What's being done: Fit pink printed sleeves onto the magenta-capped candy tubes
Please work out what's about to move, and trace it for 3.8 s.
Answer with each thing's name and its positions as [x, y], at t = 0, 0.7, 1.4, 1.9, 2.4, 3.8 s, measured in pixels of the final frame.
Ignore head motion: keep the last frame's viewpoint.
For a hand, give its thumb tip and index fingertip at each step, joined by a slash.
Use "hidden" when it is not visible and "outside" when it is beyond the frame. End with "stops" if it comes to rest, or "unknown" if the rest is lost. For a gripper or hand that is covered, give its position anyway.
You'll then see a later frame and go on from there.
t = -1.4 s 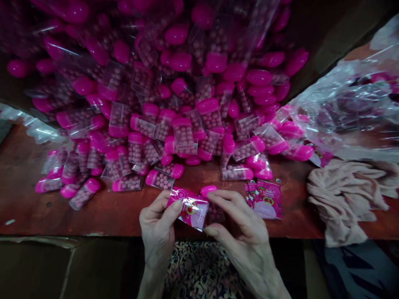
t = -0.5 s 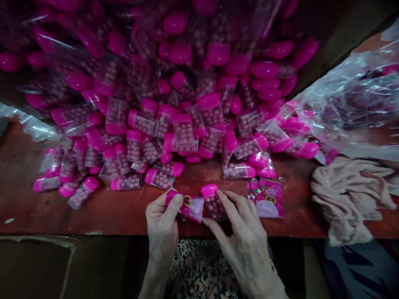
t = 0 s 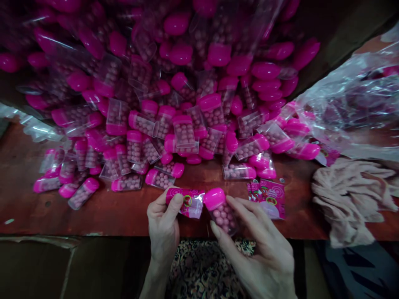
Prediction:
pink printed sleeve: [185, 202] [188, 206] [186, 205] [190, 196] [195, 193] [204, 189]
magenta-capped candy tube: [220, 211] [209, 222] [210, 220] stops
left hand: [180, 194]/[183, 194] [182, 193]/[188, 195] [190, 198]/[170, 179] [199, 202]/[186, 180] [208, 203]/[210, 198] [206, 204]/[213, 202]
right hand: [223, 221]/[228, 199] [217, 232]/[208, 211] [217, 228]/[211, 209] [216, 229]/[212, 207] [212, 225]/[213, 211] [210, 231]/[226, 210]

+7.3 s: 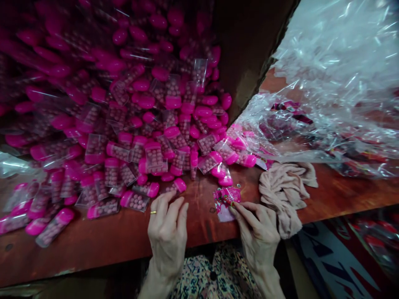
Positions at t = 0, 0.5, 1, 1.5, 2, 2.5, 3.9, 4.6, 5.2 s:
pink printed sleeve: [230, 202] [229, 199] [225, 200] [212, 210] [203, 211] [199, 210] [181, 216] [137, 217] [142, 213]
magenta-capped candy tube: [174, 188] [174, 188] [174, 188] [174, 188] [174, 188] [174, 188] [174, 188] [174, 188] [188, 201]
left hand: [183, 204]/[185, 198] [228, 221]/[233, 213] [224, 205]/[227, 209] [213, 210]/[212, 209] [205, 209]/[205, 209] [199, 216]/[189, 204] [174, 212]/[182, 212] [130, 216]/[132, 214] [134, 212]/[136, 208]
right hand: [237, 208]/[234, 202] [242, 209]/[238, 201] [234, 218]/[229, 209] [224, 218]/[223, 221] [217, 219]/[217, 207] [214, 215]/[209, 214] [193, 220]/[189, 221] [164, 205]/[164, 193] [189, 209]/[189, 201]

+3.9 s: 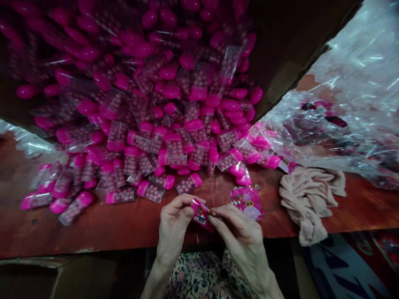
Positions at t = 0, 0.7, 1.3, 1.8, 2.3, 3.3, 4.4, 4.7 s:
pink printed sleeve: [201, 211] [157, 207] [161, 203] [167, 204] [178, 208] [183, 195] [183, 190] [189, 191]
magenta-capped candy tube: [189, 184] [191, 182] [203, 196] [208, 204] [208, 219] [206, 210] [203, 214] [206, 217]
left hand: [194, 206]/[201, 206] [151, 206]/[151, 204] [154, 202]/[155, 198] [161, 200]/[163, 196] [168, 205]/[168, 199] [183, 193]/[171, 177] [192, 196]/[200, 193] [203, 202]/[207, 200]
right hand: [213, 216]/[210, 216] [183, 198]/[181, 186] [207, 204]/[207, 197] [211, 216]/[212, 205] [209, 228]/[208, 217] [208, 218]/[209, 207] [204, 223]/[205, 210] [205, 224]/[208, 209]

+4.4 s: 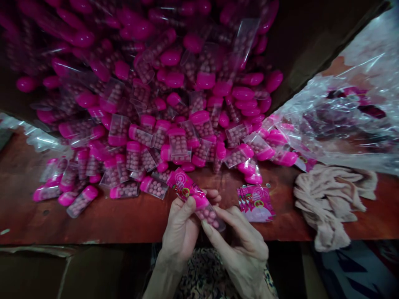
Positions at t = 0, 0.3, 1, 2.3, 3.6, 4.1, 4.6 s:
pink printed sleeve: [186, 189] [193, 190] [192, 188] [202, 195] [209, 203] hidden hidden
crumpled beige cloth: [331, 199] [331, 199] [331, 199] [331, 199] [331, 199] [342, 195] [345, 197]
left hand: [197, 195]/[205, 193] [208, 203]/[213, 200] [195, 199]/[207, 196] [208, 207]/[217, 214] [211, 218]/[218, 217] unknown
right hand: [209, 223]/[211, 211] [210, 225]/[214, 210] [210, 221]/[211, 209] [201, 244]/[218, 200] [220, 223]/[215, 215] [310, 212]/[324, 198] [329, 213]/[317, 208]

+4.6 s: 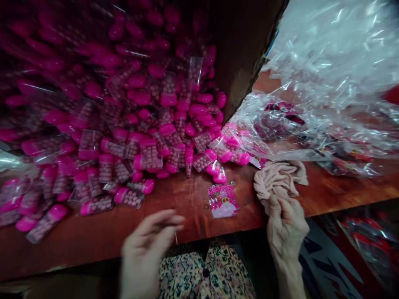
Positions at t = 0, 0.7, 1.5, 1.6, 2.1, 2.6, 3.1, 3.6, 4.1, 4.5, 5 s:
pink printed sleeve: [224, 201] [224, 201] [219, 198] [220, 198] [220, 197] [222, 198] [220, 197] [217, 196] [209, 201] [204, 201] [135, 218]
left hand: [164, 231]/[163, 220] [268, 208]/[267, 195] [191, 214]/[198, 214] [194, 213]/[201, 214] [214, 207]/[212, 202] [215, 191]/[216, 196] [215, 195]/[209, 203] [216, 202]/[203, 189] [213, 207]/[216, 205] [203, 199]/[203, 197] [130, 214]/[125, 211]
right hand: [271, 199]/[266, 197] [279, 201]/[274, 196] [222, 201]/[219, 196] [221, 200]/[219, 196] [228, 201]/[223, 195] [224, 205]/[228, 199] [227, 209]/[221, 205] [222, 209]/[220, 202] [220, 211]/[213, 202] [216, 211]/[215, 206] [170, 209]/[166, 203]

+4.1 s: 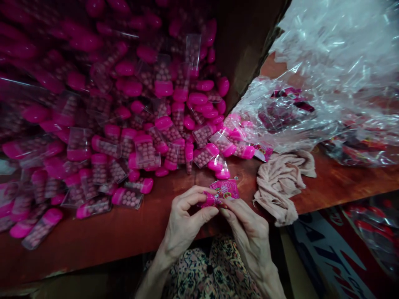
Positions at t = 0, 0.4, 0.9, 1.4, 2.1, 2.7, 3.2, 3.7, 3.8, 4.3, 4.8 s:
pink printed sleeve: [212, 199] [207, 199] [135, 220] [123, 211] [128, 209] [149, 202] [157, 204] [159, 196] [160, 195] [164, 194] [169, 193]
magenta-capped candy tube: [127, 198] [127, 198] [127, 198] [149, 206] [168, 204] [176, 214] [177, 217] [176, 209] [176, 209] [179, 212] [182, 211]
left hand: [217, 206]/[221, 205] [206, 198]/[206, 196] [127, 217]/[123, 213] [107, 212]/[106, 209] [116, 208]/[110, 206] [138, 201]/[139, 193] [147, 196]/[148, 187] [157, 191]/[158, 179] [157, 189]/[163, 180] [157, 189]/[165, 178] [168, 190]/[172, 181]
right hand: [225, 210]/[217, 201] [220, 209]/[219, 205] [171, 210]/[167, 203] [160, 208]/[161, 211] [171, 211]/[168, 202] [178, 219]/[178, 208] [178, 221]/[178, 213] [180, 213]/[178, 207] [181, 212]/[179, 206] [179, 215]/[180, 205] [183, 213]/[181, 206]

